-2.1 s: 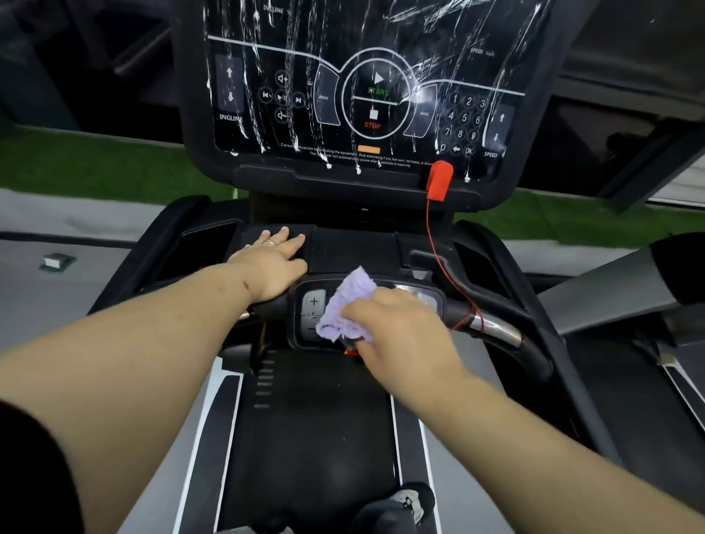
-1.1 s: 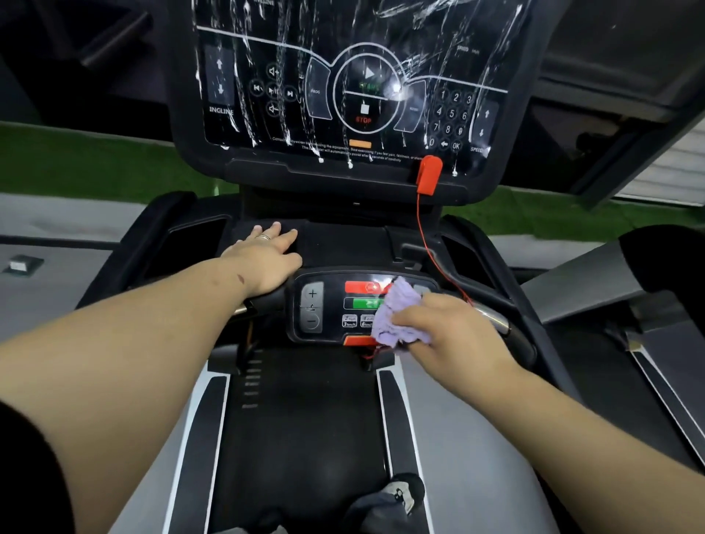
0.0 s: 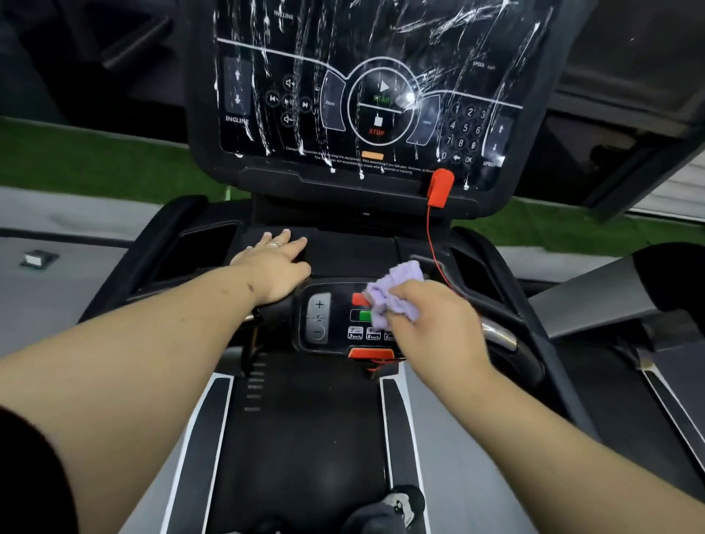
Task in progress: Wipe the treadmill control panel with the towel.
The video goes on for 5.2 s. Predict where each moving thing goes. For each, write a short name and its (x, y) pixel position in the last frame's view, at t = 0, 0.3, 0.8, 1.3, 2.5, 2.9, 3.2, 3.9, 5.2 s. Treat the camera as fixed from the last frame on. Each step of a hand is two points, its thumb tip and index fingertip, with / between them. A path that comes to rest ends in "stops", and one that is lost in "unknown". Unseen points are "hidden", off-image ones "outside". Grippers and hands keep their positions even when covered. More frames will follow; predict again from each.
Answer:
purple towel: (392, 293) (375, 333) (356, 331) (372, 228) outside outside outside outside outside
left hand: (301, 265)/(303, 236) (301, 266)/(304, 236) (300, 266)/(303, 237) (309, 240)/(331, 195) outside outside outside outside outside
right hand: (397, 310)/(386, 311) (392, 360)/(382, 356) (370, 356)/(362, 356) (369, 241)/(372, 249) outside outside outside outside outside

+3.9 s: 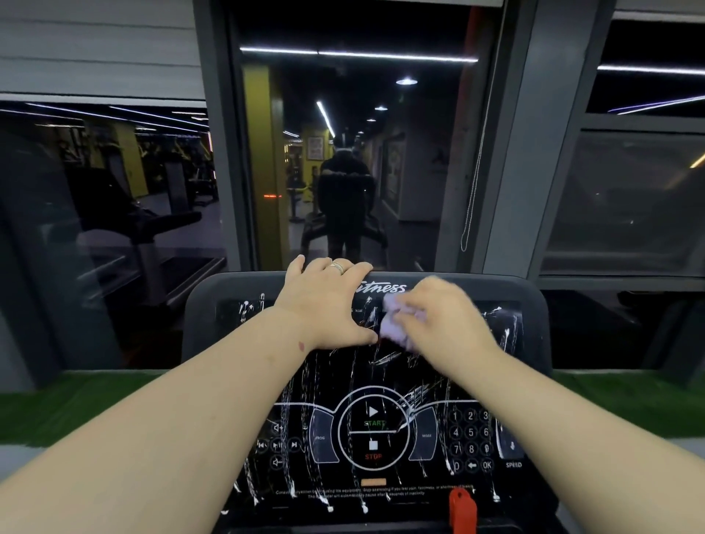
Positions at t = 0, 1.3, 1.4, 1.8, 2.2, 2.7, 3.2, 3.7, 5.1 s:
purple towel: (399, 319) (366, 327) (389, 296) (372, 310) (353, 343) (370, 313) (371, 311) (352, 377) (381, 342)
left hand: (381, 334)/(370, 263) (332, 320)/(354, 259) (328, 321)/(351, 260) (317, 309)/(348, 258) (318, 310)/(349, 258) (317, 311)/(349, 257) (315, 313)/(349, 258) (318, 315)/(349, 258) (343, 312)/(375, 260)
right hand: (403, 314)/(397, 321) (388, 337)/(362, 329) (407, 306)/(388, 289) (397, 324)/(369, 313) (377, 357)/(350, 350) (387, 317)/(370, 315) (395, 326)/(375, 321) (374, 387)/(353, 389) (387, 347)/(376, 338)

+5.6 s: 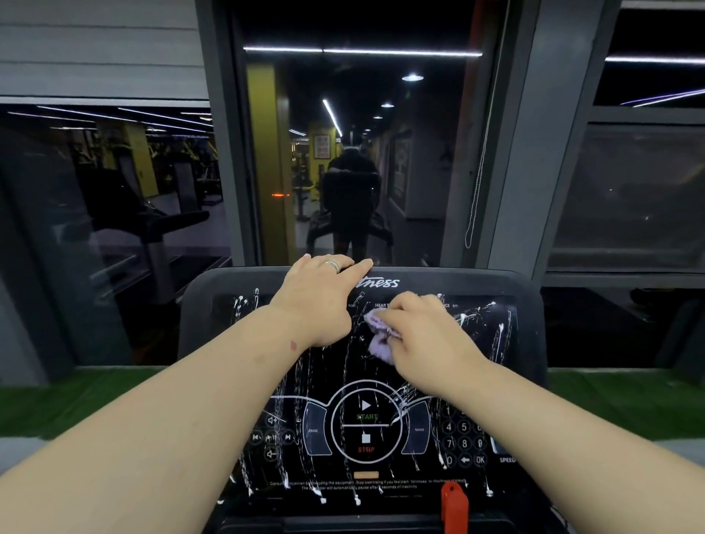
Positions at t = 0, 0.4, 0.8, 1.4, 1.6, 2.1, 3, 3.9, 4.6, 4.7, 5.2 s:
purple towel: (381, 335) (410, 304) (434, 296) (402, 343) (412, 324) (407, 352) (465, 300) (430, 362) (459, 365) (493, 313) (478, 357)
left hand: (337, 307)/(367, 254) (339, 308)/(369, 253) (345, 307)/(374, 253) (348, 308)/(377, 252) (352, 308)/(383, 253) (355, 308)/(385, 254) (371, 311)/(404, 254) (382, 311)/(415, 254) (420, 315)/(451, 255) stops
right hand: (377, 335)/(369, 318) (421, 308)/(404, 299) (453, 304)/(440, 303) (415, 350)/(412, 356) (429, 337)/(420, 331) (434, 369)/(410, 357) (475, 316)/(467, 301) (458, 381)/(431, 368) (488, 385)/(460, 371) (510, 338)/(493, 323) (494, 384)/(476, 367)

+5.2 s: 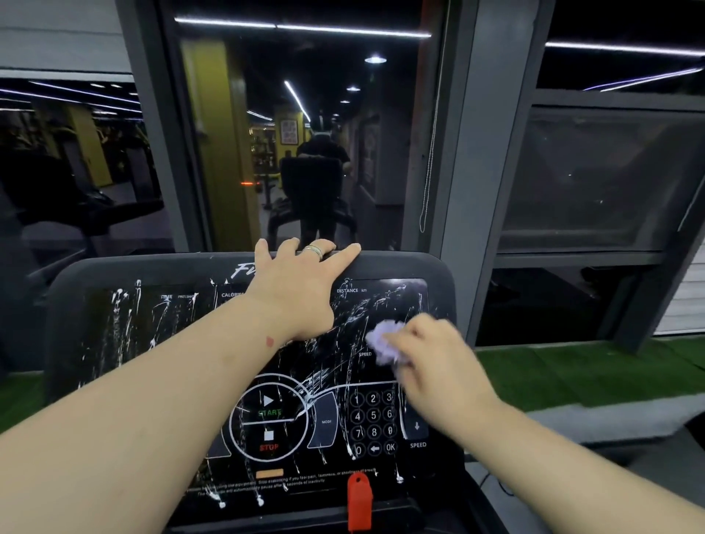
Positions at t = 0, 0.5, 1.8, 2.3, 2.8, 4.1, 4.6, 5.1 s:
purple towel: (386, 342) (386, 332) (293, 326) (263, 279) (184, 328) (170, 314) (221, 348) (191, 310)
left hand: (321, 302)/(355, 236) (321, 302)/(356, 236) (189, 296)/(220, 235) (138, 297)/(176, 234) (146, 306)/(183, 255) (127, 331)/(150, 316) (178, 373)/(204, 351) (159, 345)/(183, 305)
right hand: (401, 370)/(383, 353) (398, 352)/(384, 347) (309, 350)/(289, 338) (275, 297)/(259, 286) (210, 351)/(175, 321) (250, 235)/(274, 258) stops

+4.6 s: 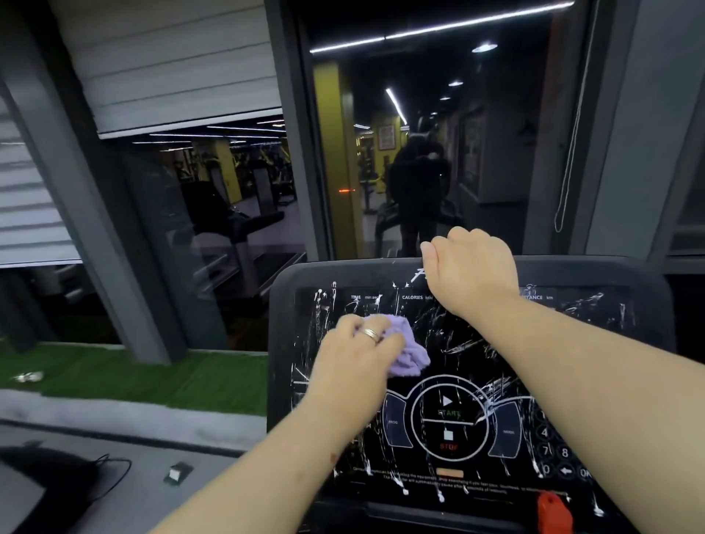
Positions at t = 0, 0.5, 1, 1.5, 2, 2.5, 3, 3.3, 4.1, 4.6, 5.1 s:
purple towel: (404, 346) (377, 310) (399, 335) (393, 318) (416, 320) (428, 334) (397, 293) (399, 289) (418, 304) (380, 268) (426, 341)
left hand: (370, 365)/(390, 348) (353, 339)/(370, 305) (368, 346)/(388, 327) (368, 347)/(381, 320) (383, 339)/(407, 306) (400, 358)/(418, 328) (369, 316)/(384, 285) (370, 319)/(386, 280) (390, 335)/(410, 296) (361, 294)/(368, 261) (393, 358)/(418, 331)

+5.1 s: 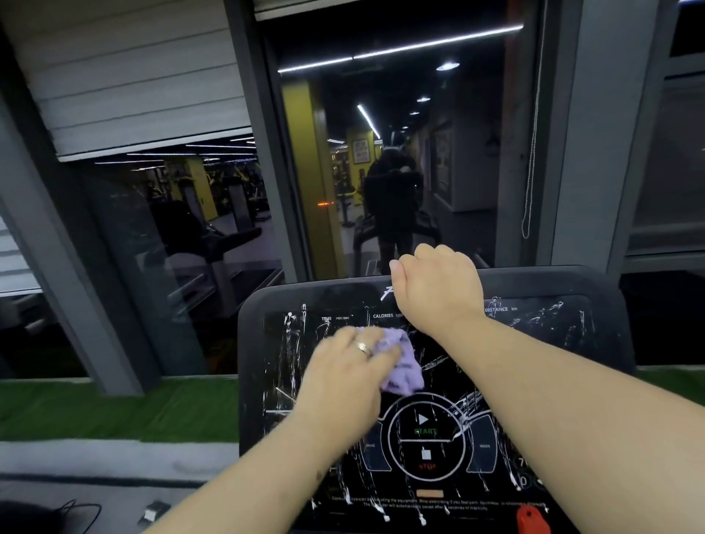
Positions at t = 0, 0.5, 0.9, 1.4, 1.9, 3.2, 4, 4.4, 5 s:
purple towel: (399, 360) (363, 318) (386, 342) (357, 309) (386, 328) (388, 352) (363, 335) (387, 355) (395, 355)
left hand: (366, 380)/(391, 350) (340, 352)/(350, 311) (359, 366)/(376, 335) (333, 343)/(342, 307) (360, 358)/(370, 320) (365, 379)/(376, 345) (341, 356)/(349, 330) (362, 377)/(368, 353) (368, 383)/(378, 349)

